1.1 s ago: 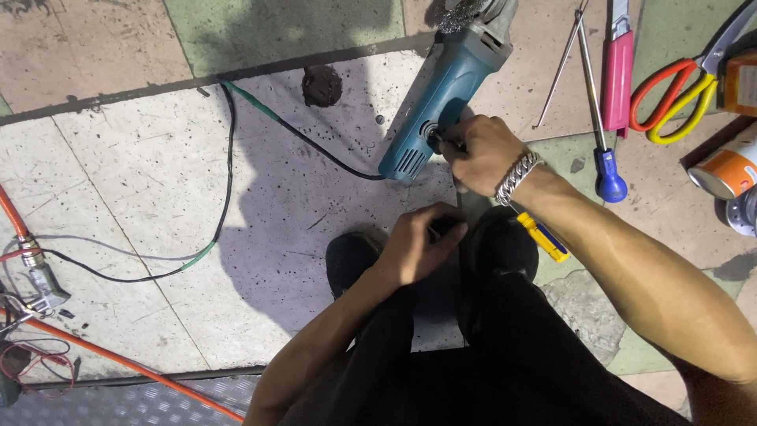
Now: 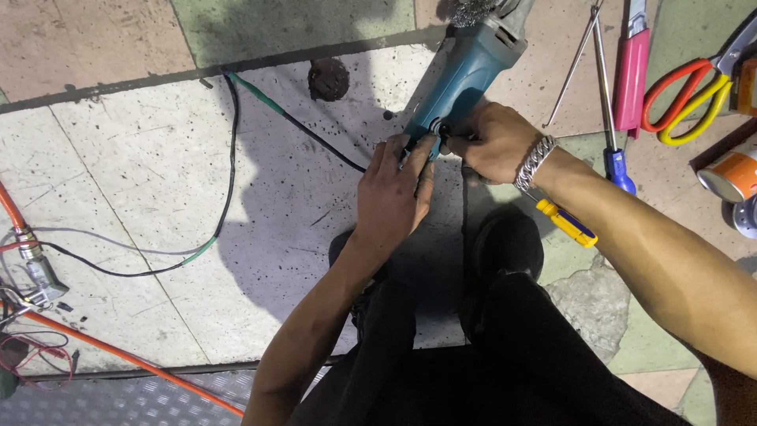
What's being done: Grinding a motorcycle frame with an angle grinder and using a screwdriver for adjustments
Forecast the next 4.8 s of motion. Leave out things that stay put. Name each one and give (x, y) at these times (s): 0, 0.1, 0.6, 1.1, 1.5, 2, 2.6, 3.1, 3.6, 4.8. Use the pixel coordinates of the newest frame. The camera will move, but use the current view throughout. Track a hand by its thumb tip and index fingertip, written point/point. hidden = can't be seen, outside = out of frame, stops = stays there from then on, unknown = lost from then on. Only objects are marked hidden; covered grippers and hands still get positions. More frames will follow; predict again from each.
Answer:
yellow and blue screwdriver: (545, 207) (545, 205) (571, 233) (527, 231) (571, 57) (598, 153) (537, 192) (534, 197) (560, 200) (544, 179)
left hand: (426, 160)/(434, 133) (428, 162)/(439, 135) (435, 159)/(445, 134) (414, 152)/(420, 146) (418, 149)/(404, 115) (428, 139)/(403, 104) (428, 140)/(398, 107) (426, 142)/(397, 113) (380, 111)/(378, 101) (429, 143)/(434, 130)
right hand: (446, 151)/(451, 159) (445, 147)/(447, 156) (470, 156)/(471, 163) (469, 164)/(472, 169) (507, 166)/(479, 151) (473, 137)/(475, 131) (455, 142)/(461, 142) (447, 140)/(453, 143) (465, 151)/(474, 150) (450, 137)/(459, 137)

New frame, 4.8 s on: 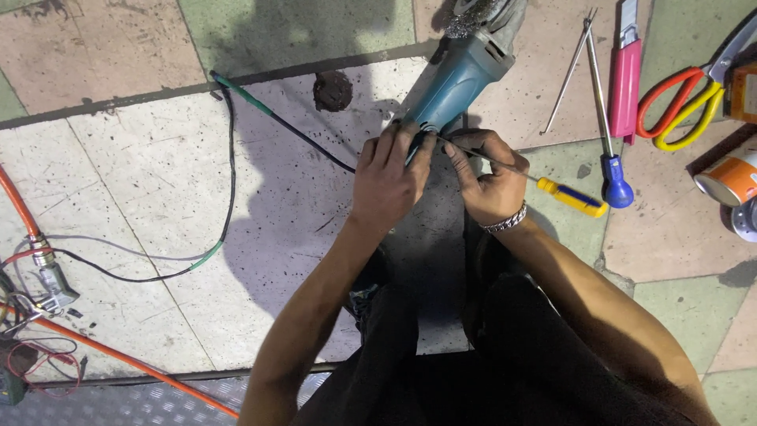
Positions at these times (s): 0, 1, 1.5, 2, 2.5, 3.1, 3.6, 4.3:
yellow and blue screwdriver: (539, 182) (574, 209) (587, 219) (584, 219) (578, 219) (571, 218) stops
left hand: (428, 149)/(433, 137) (389, 127)/(399, 116) (411, 151)/(412, 140) (434, 146)/(433, 129) (436, 142)/(433, 133) (437, 141)/(430, 128) (435, 144)/(436, 135) (439, 142)/(437, 133)
right hand: (448, 143)/(457, 143) (488, 164)/(487, 166) (562, 216)/(578, 212) (564, 213)/(572, 209) (558, 213)/(569, 211) (552, 215)/(561, 211) stops

